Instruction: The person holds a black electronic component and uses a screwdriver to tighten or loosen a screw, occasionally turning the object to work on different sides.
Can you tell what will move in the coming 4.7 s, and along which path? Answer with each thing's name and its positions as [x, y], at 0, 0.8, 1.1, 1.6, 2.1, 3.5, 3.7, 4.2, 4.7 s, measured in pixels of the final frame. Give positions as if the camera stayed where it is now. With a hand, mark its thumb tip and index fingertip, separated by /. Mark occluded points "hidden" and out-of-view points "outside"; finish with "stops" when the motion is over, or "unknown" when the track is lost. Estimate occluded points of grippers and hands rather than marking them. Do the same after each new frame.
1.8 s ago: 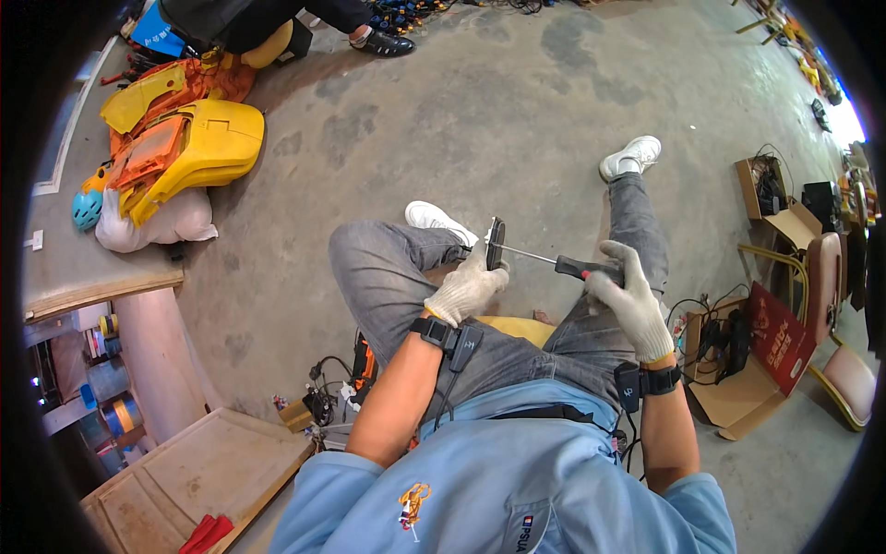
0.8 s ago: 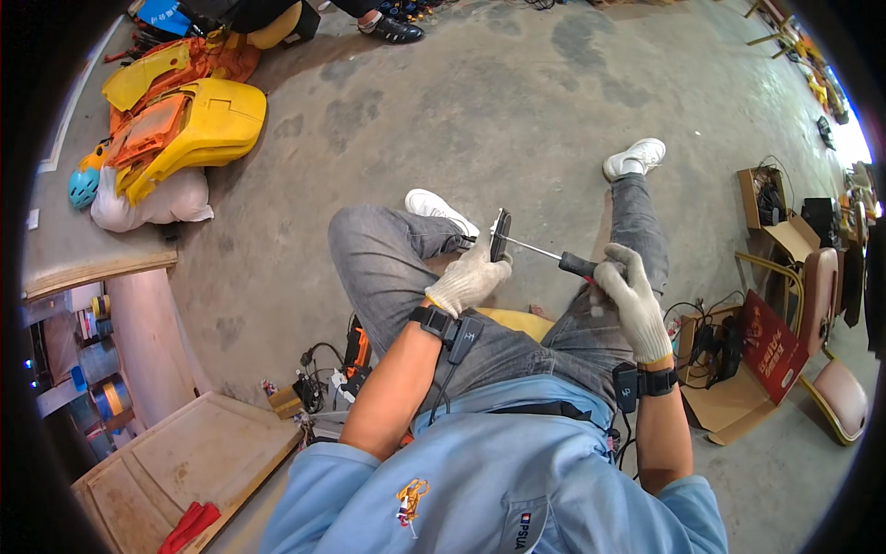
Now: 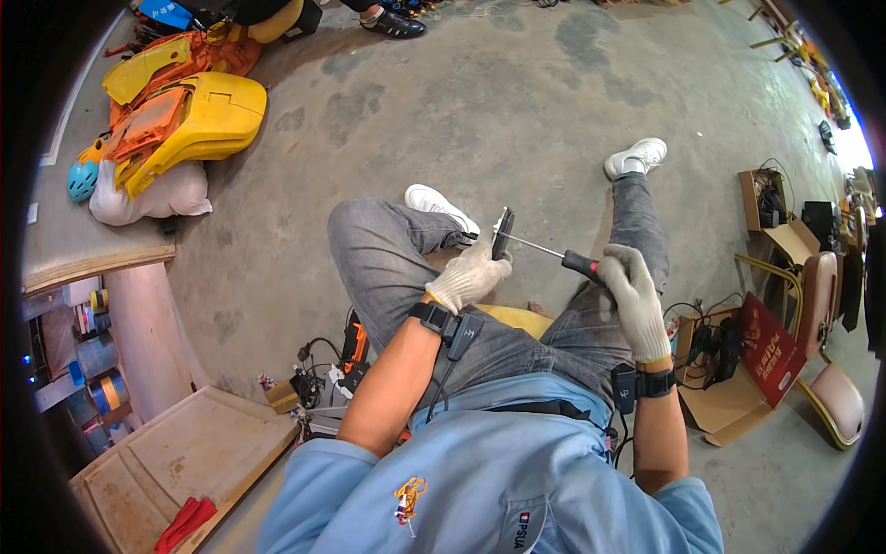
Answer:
black oval electronic component: [503, 234] [497, 236] [490, 230] [480, 234] [466, 248] [462, 262] [450, 268] [455, 256] [478, 252]
screwdriver with black and red handle: [568, 259] [562, 266] [633, 233] [652, 290] [609, 314] [580, 346] [579, 344] [572, 334] hidden
left hand: [507, 266]/[494, 251] [502, 267]/[491, 255] [498, 256]/[494, 243] [498, 250]/[499, 248] [477, 261]/[475, 258] [473, 272]/[476, 260] [464, 271]/[463, 260] [466, 275]/[467, 257] [435, 212]/[489, 241]
right hand: [608, 265]/[608, 252] [592, 288]/[589, 269] [654, 263]/[649, 246] [658, 300]/[650, 305] [611, 319]/[612, 323] [579, 346]/[579, 349] [578, 346]/[576, 346] [567, 338]/[567, 338] [584, 342]/[581, 342]

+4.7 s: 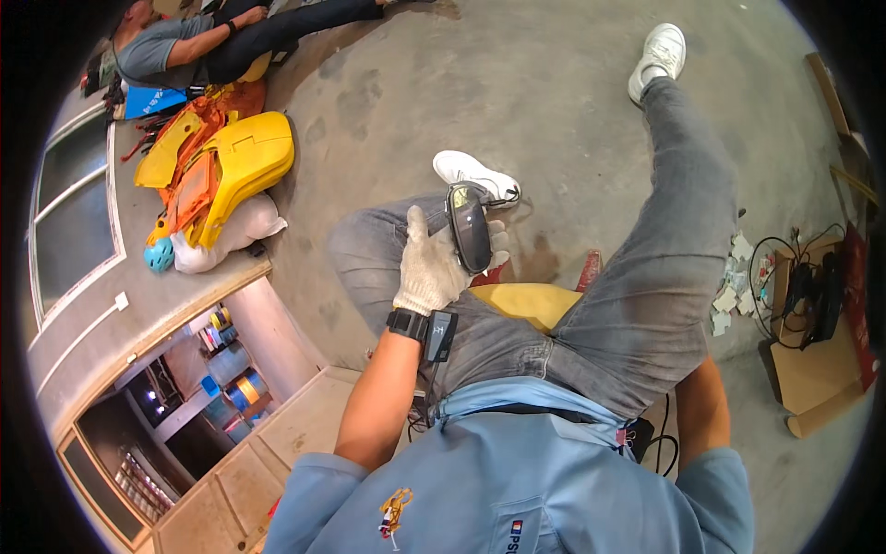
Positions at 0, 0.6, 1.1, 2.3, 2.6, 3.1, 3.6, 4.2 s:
black oval electronic component: [468, 229] [474, 229] [385, 212] [377, 191] [380, 197] [393, 200] [387, 198] [422, 217]
screwdriver with black and red handle: hidden hidden hidden [556, 125] [554, 182] [562, 189] [534, 172] [500, 218]
left hand: [406, 206]/[482, 211] [409, 205]/[491, 211] [370, 210]/[400, 184] [367, 187]/[387, 170] [357, 192]/[389, 181] [366, 195]/[404, 185] [383, 196]/[402, 184] [421, 218]/[439, 206]
right hand: [662, 283]/[662, 282] [671, 292]/[672, 291] [686, 301]/[688, 301] [566, 132]/[579, 116] [552, 188]/[569, 183] [558, 189]/[579, 191] [537, 174]/[556, 176] [524, 231]/[524, 217]

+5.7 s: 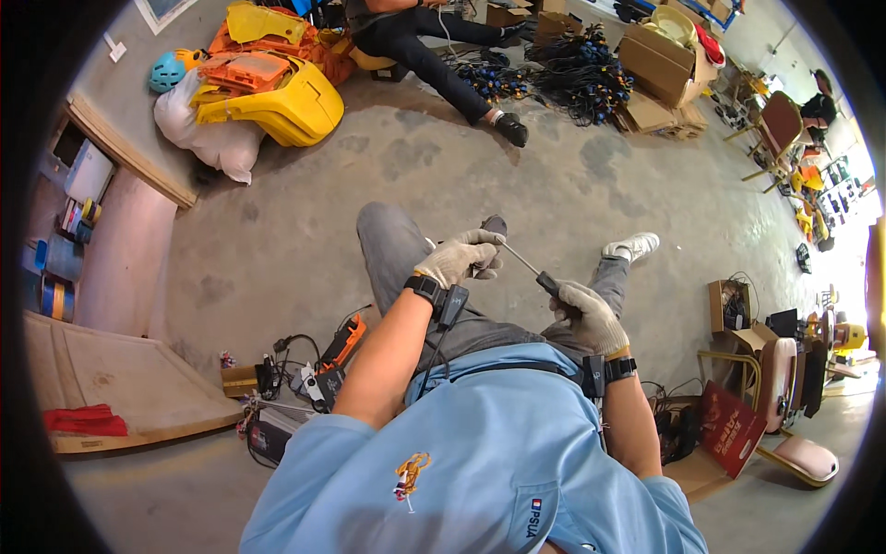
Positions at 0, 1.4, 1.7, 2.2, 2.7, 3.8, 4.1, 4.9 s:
right hand: [564, 288]/[548, 285] [565, 301]/[550, 298] [566, 301]/[550, 297] [565, 302]/[551, 299] stops

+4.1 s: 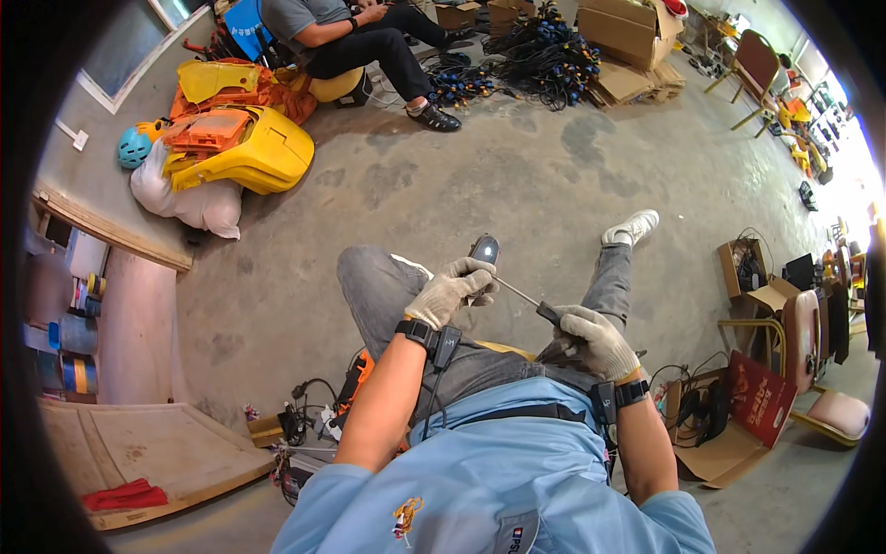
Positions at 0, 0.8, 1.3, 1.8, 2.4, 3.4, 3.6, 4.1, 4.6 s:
left hand: [485, 272]/[491, 270] [483, 271]/[487, 270] [484, 274]/[489, 273] [485, 277]/[489, 276] [478, 277]/[481, 282] [475, 273]/[475, 277] stops
right hand: [567, 317]/[552, 316] [568, 320]/[553, 318] [575, 316]/[563, 308] [574, 318]/[563, 308] [567, 320]/[564, 301] [559, 315]/[562, 289] [561, 315]/[565, 287] [559, 314]/[560, 292] [554, 316]/[557, 297]

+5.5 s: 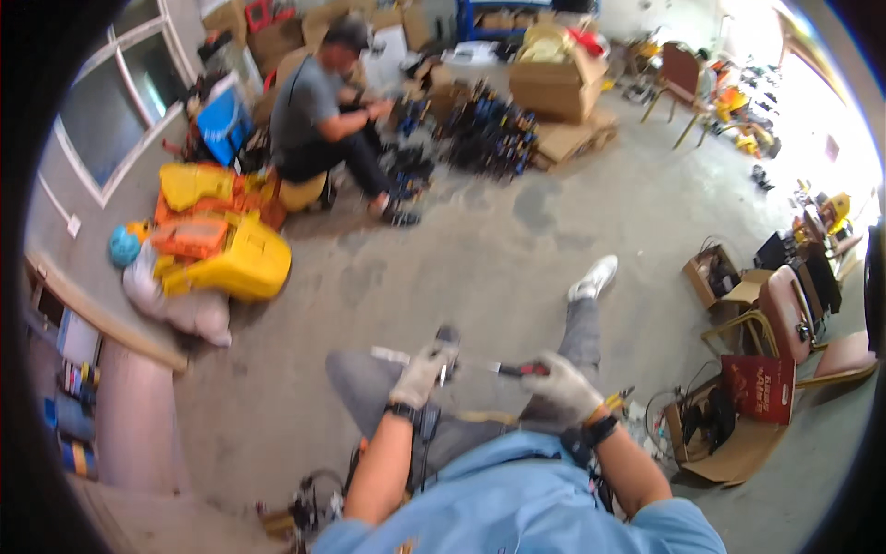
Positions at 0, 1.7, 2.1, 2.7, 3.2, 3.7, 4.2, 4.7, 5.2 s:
screwdriver with black and red handle: [504, 370] [514, 359] [516, 359] [518, 361] [520, 364] [522, 356] [516, 362] stops
left hand: [451, 349]/[456, 353] [423, 333]/[447, 330] [437, 338]/[450, 330] [431, 334]/[442, 326] [433, 337]/[440, 327] [437, 329]/[444, 317] [437, 334]/[446, 322] stops
right hand: [525, 382]/[528, 370] [534, 372]/[531, 359] [535, 374]/[532, 361] [539, 373]/[536, 361] [538, 379]/[535, 365] [544, 370]/[540, 354] [539, 377]/[536, 359] stops

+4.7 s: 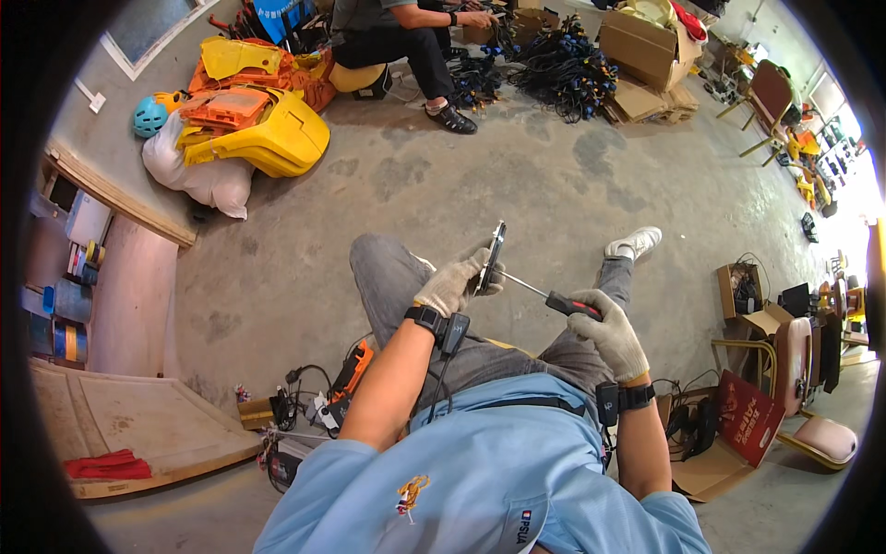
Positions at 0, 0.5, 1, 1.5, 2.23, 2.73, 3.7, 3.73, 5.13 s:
right hand: [573, 323]/[572, 304] [573, 322]/[571, 304] [570, 321]/[569, 304] [567, 313]/[566, 299] [571, 307]/[574, 294] [574, 309]/[576, 295] stops

